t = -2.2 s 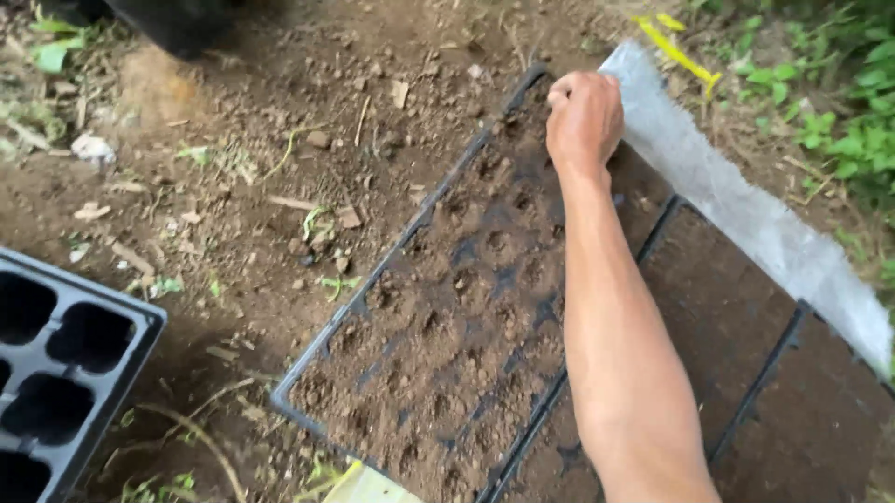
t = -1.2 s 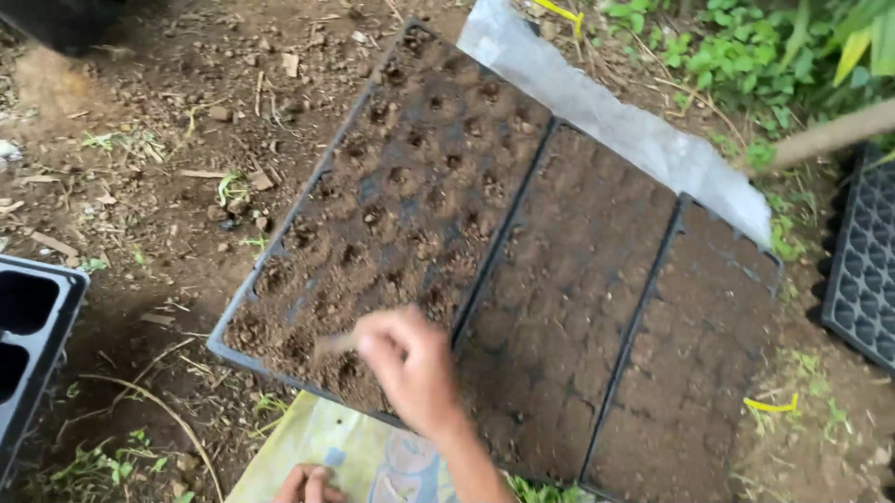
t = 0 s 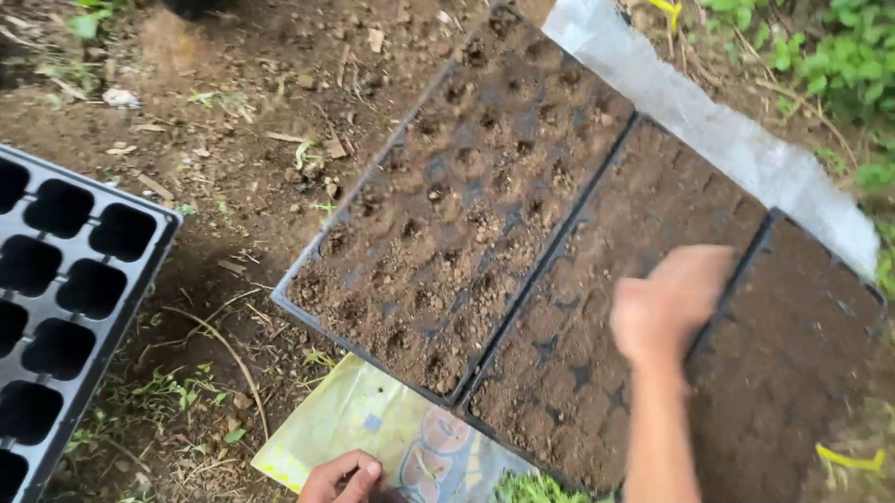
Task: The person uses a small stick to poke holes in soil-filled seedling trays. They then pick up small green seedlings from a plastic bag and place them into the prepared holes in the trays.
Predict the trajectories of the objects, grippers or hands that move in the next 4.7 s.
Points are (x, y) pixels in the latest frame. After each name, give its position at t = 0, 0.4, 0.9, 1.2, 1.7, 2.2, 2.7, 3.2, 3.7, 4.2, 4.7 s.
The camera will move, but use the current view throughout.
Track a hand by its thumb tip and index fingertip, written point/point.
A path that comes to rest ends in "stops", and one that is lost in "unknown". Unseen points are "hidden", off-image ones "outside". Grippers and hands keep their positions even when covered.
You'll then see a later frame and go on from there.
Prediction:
small wooden stick: hidden (344, 471) (382, 460) (428, 453) (509, 454) (613, 399) outside (609, 488) (625, 493) (623, 493) (607, 489)
left hand: (380, 460)/(377, 486) (372, 456)/(373, 481) (388, 456)/(394, 473) (420, 459)/(422, 482) (501, 463)/(491, 482) (462, 494)/(468, 493) outside outside outside stops
right hand: (642, 289)/(676, 271) outside (810, 382)/(736, 337) (686, 375)/(678, 372) (518, 454)/(514, 447) (639, 406)/(630, 396) outside (611, 489)/(608, 492) (634, 495)/(628, 501) (632, 499)/(630, 500) (580, 477)/(579, 495)

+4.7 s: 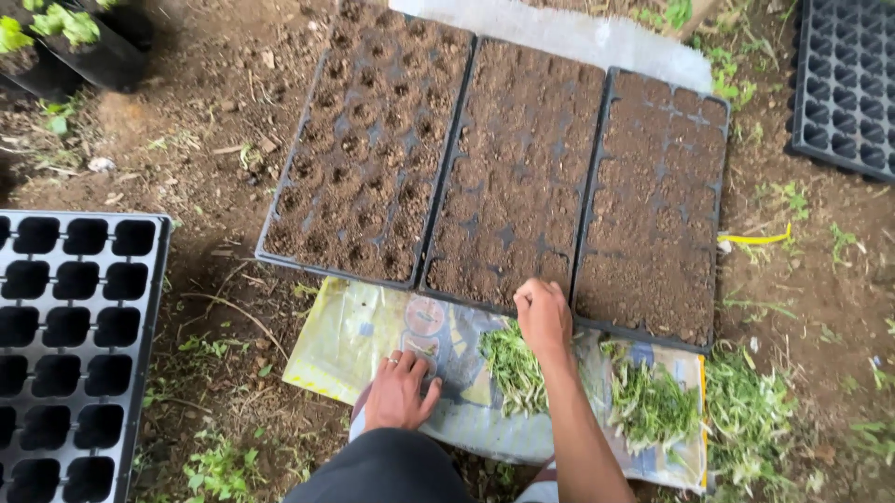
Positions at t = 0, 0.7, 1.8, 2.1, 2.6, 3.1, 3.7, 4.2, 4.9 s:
small wooden stick: (544, 297) (522, 295) (532, 281) (501, 275) (495, 278) (483, 282) stops
right hand: (519, 295)/(521, 305) (531, 296)/(525, 305) (542, 285)/(540, 287) (512, 276)/(511, 280) (505, 277)/(500, 283) (491, 281)/(490, 293) (500, 272)/(495, 285) stops

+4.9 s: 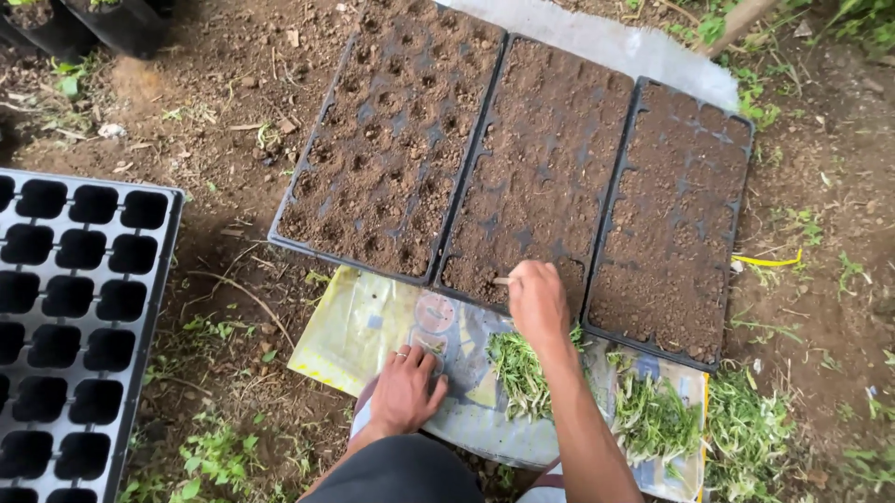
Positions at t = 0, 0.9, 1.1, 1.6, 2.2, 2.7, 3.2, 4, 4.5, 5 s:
small wooden stick: (505, 281) (476, 268) (465, 273) (462, 273) (459, 273) (596, 260) (580, 271) (573, 276) (575, 275) (578, 264)
right hand: (518, 279)/(511, 290) (486, 268)/(482, 277) (484, 269)/(473, 290) (467, 272)/(468, 288) (475, 273)/(464, 288) (609, 258)/(604, 266) (580, 273)/(573, 277) (579, 279)/(568, 286) (583, 276)/(573, 281) (591, 266)/(584, 268)

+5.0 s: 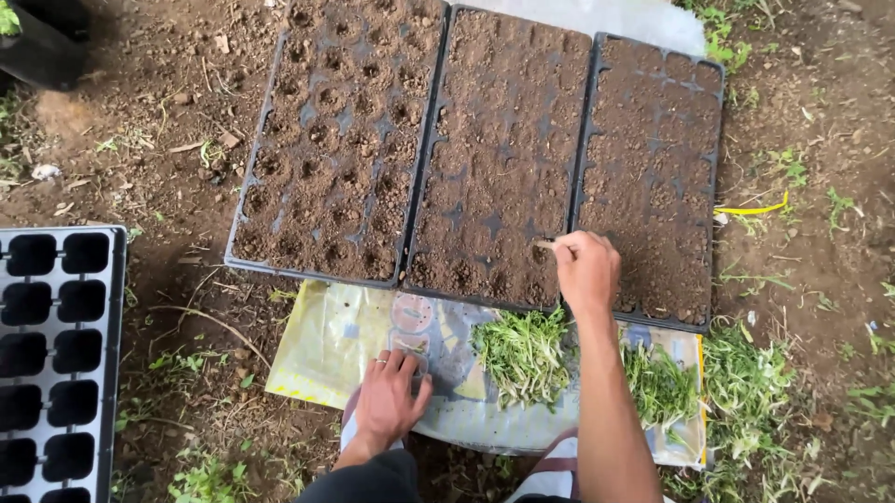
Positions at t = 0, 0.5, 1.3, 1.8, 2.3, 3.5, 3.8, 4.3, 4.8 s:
small wooden stick: (547, 245) (521, 245) (514, 239) (474, 241) (474, 230) (441, 230) (441, 226) (431, 233) (425, 232)
right hand: (560, 246)/(553, 248) (532, 246)/(522, 248) (523, 240)/(518, 245) (486, 236)/(475, 256) (484, 224)/(481, 239) (446, 225)/(444, 242) (453, 218)/(447, 233) (446, 227)/(440, 246) (443, 230)/(435, 244)

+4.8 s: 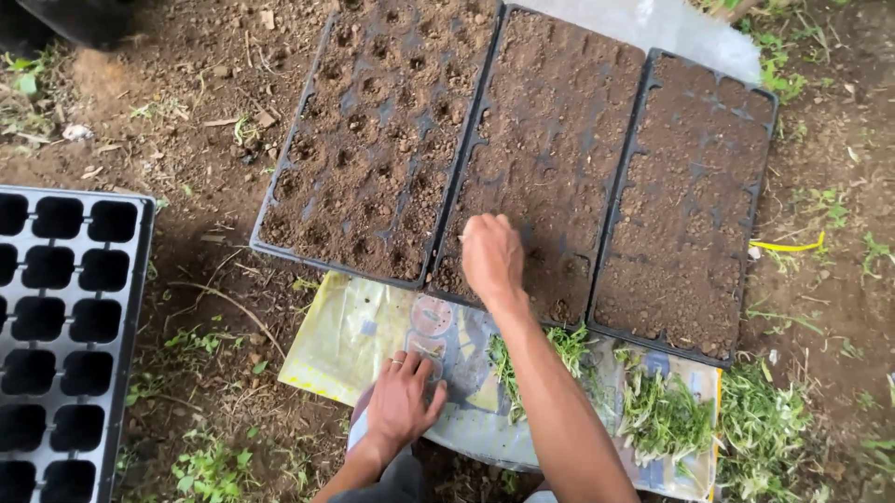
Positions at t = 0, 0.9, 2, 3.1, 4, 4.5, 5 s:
small wooden stick: (463, 238) (585, 232) (592, 225) (551, 219) (559, 215) (513, 214) (521, 201)
right hand: (481, 237)/(473, 251) (595, 231)/(581, 231) (603, 223)/(601, 226) (564, 215)/(551, 219) (568, 209)/(563, 215) (512, 211)/(511, 217) (534, 191)/(520, 210)

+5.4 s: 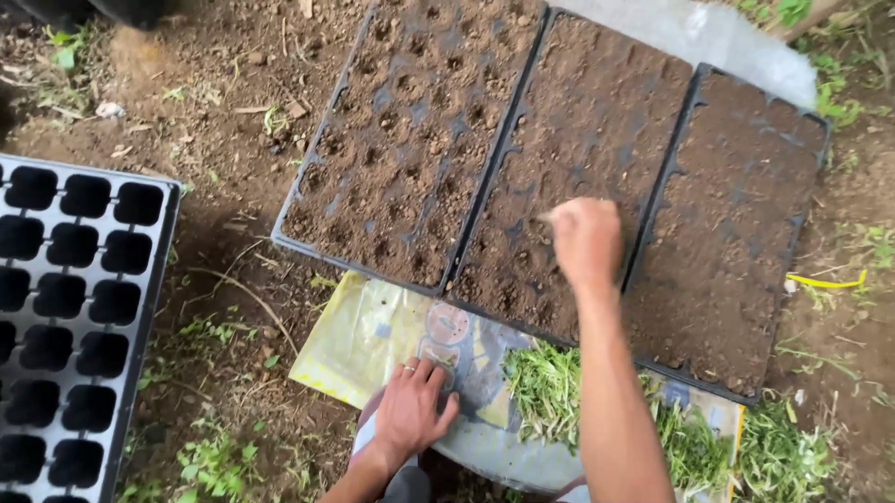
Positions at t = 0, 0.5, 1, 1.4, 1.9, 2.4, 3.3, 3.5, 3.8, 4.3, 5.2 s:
small wooden stick: (545, 217) (551, 218) (510, 200) (520, 199) (507, 211) (503, 212) (643, 208) (629, 219) (629, 218) (623, 219) (629, 198)
right hand: (564, 208)/(541, 223) (570, 211)/(556, 222) (514, 194)/(503, 207) (534, 193)/(525, 202) (509, 209)/(508, 221) (512, 205)/(503, 225) (654, 204)/(650, 205) (639, 216)/(630, 216) (647, 217)/(631, 221) (635, 217)/(624, 223) (641, 197)/(640, 201)

